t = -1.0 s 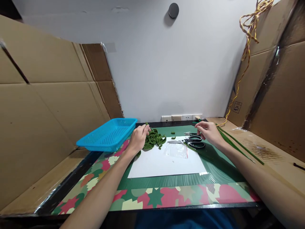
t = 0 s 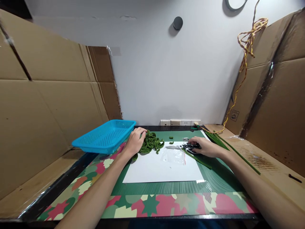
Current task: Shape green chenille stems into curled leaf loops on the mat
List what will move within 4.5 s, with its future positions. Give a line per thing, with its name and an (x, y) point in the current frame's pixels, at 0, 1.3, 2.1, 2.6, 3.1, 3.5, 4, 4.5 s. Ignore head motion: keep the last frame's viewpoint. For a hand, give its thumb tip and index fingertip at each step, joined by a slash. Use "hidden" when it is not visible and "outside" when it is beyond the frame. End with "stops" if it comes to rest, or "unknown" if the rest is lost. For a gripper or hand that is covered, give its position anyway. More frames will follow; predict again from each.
black-handled scissors: (186, 148) (204, 116) (209, 117) (212, 119) (186, 134) (183, 139) stops
green chenille stem: (198, 160) (196, 156) (196, 153) (194, 138) (172, 112) (177, 119) (178, 123) (178, 123)
left hand: (146, 131)/(148, 133) (182, 148)/(188, 147) (185, 148)/(186, 149) (180, 140)/(182, 143) (161, 117)/(161, 116) (165, 121)/(166, 121) (165, 125)/(166, 124) (165, 125)/(165, 125)
right hand: (193, 150)/(188, 144) (205, 124)/(207, 116) (203, 121)/(206, 117) (200, 123)/(207, 116) (184, 136)/(181, 135) (178, 142)/(178, 138) stops

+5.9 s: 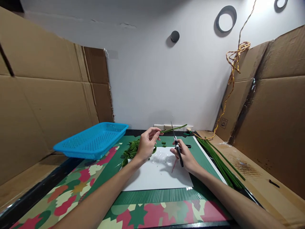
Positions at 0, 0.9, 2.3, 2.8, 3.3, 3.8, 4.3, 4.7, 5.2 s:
black-handled scissors: (177, 145) (174, 152) (176, 162) stops
green chenille stem: (174, 128) (158, 121) (181, 144) (177, 150) (171, 146) (173, 148) (175, 147) (172, 151) (174, 150)
left hand: (160, 132)/(160, 131) (148, 126)/(147, 126) (174, 150)/(174, 150) (171, 148)/(172, 149) (171, 147)/(172, 140) (173, 149)/(176, 146) (174, 147)/(175, 145) (170, 142)/(171, 145) (172, 145)/(171, 145)
right hand: (170, 149)/(173, 146) (176, 159)/(172, 151) (177, 143)/(175, 140) (177, 147)/(172, 142) (178, 152)/(169, 145) (178, 154)/(168, 149) (177, 151)/(169, 143) (173, 154)/(173, 149) (174, 156)/(176, 157)

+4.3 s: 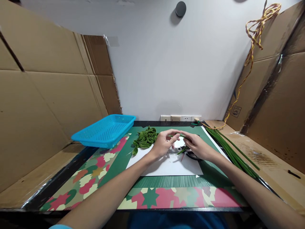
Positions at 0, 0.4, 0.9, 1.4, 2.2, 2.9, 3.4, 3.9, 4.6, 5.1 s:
left hand: (181, 136)/(183, 134) (177, 130)/(178, 133) (179, 134)/(178, 134) (179, 136)/(180, 135) (182, 136)/(179, 133) (178, 132)/(180, 132) (177, 131)/(177, 133) (178, 131)/(177, 132) (177, 130)/(177, 130) (179, 132)/(178, 133)
right hand: (184, 139)/(176, 131) (181, 143)/(180, 138) (181, 145)/(183, 145) (186, 134)/(189, 136) (186, 135)/(189, 137) (184, 138)/(188, 141) (183, 140)/(181, 136) (185, 138)/(185, 136) stops

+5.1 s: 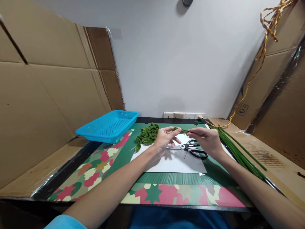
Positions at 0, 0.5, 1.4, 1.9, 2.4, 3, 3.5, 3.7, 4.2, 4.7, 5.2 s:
left hand: (182, 128)/(181, 130) (181, 128)/(181, 129) (181, 129)/(177, 128) (179, 127)/(178, 129) (180, 128)/(179, 130) (177, 128)/(176, 130) (183, 131)/(178, 130) (184, 130)/(183, 131) (182, 129)/(184, 133) (181, 129)/(181, 133) (186, 133)/(185, 137)
right hand: (189, 134)/(188, 132) (190, 133)/(188, 133) (192, 133)/(189, 132) (190, 134)/(187, 132) (191, 133)/(187, 133) (189, 135)/(185, 134) (190, 135)/(187, 136) (189, 136)/(186, 138) (187, 137)/(186, 142) (187, 137)/(186, 142) (185, 134)/(183, 137)

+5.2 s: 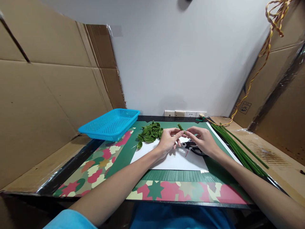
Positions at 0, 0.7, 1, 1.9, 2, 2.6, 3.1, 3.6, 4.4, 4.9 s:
green chenille stem: (182, 129) (190, 132) (189, 132) (185, 135) (184, 135) (186, 132) (186, 130) (185, 132) (188, 129) (189, 129)
left hand: (188, 131)/(186, 135) (187, 135)/(188, 134) (189, 135)/(189, 133) (186, 133)/(183, 136) (184, 131)/(181, 135) (182, 131)/(179, 134) (180, 131)/(178, 132) (182, 131)/(180, 132) (188, 129)/(187, 131) (188, 130)/(190, 132)
right hand: (186, 132)/(185, 135) (190, 128)/(191, 131) (190, 129)/(191, 132) (188, 132)/(189, 133) (189, 129)/(190, 130) (195, 122)/(197, 123) (198, 122)/(199, 122) (192, 129)/(193, 129) (194, 130)/(192, 129) (194, 127)/(195, 122)

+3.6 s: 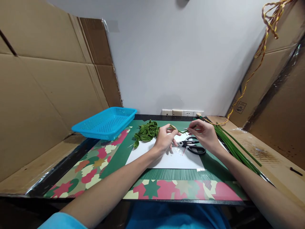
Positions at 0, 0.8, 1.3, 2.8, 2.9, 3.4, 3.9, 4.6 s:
black-handled scissors: (186, 144) (186, 144) (186, 144) (186, 144) (186, 144) (187, 144) (197, 124) (186, 133)
green chenille stem: (182, 132) (185, 129) (186, 128) (175, 125) (174, 124) (172, 117) stops
left hand: (179, 130)/(177, 131) (184, 128)/(184, 130) (185, 129)/(187, 132) (177, 125)/(174, 130) (175, 124)/(172, 129) (171, 119)/(170, 122) (168, 117)/(169, 119) (171, 117)/(168, 120)
right hand: (189, 129)/(190, 129) (191, 129)/(188, 128) (191, 126)/(192, 121) (185, 136)/(185, 133) (185, 144)/(184, 137) (194, 149)/(188, 140) (199, 131)/(198, 120) (182, 139)/(180, 133)

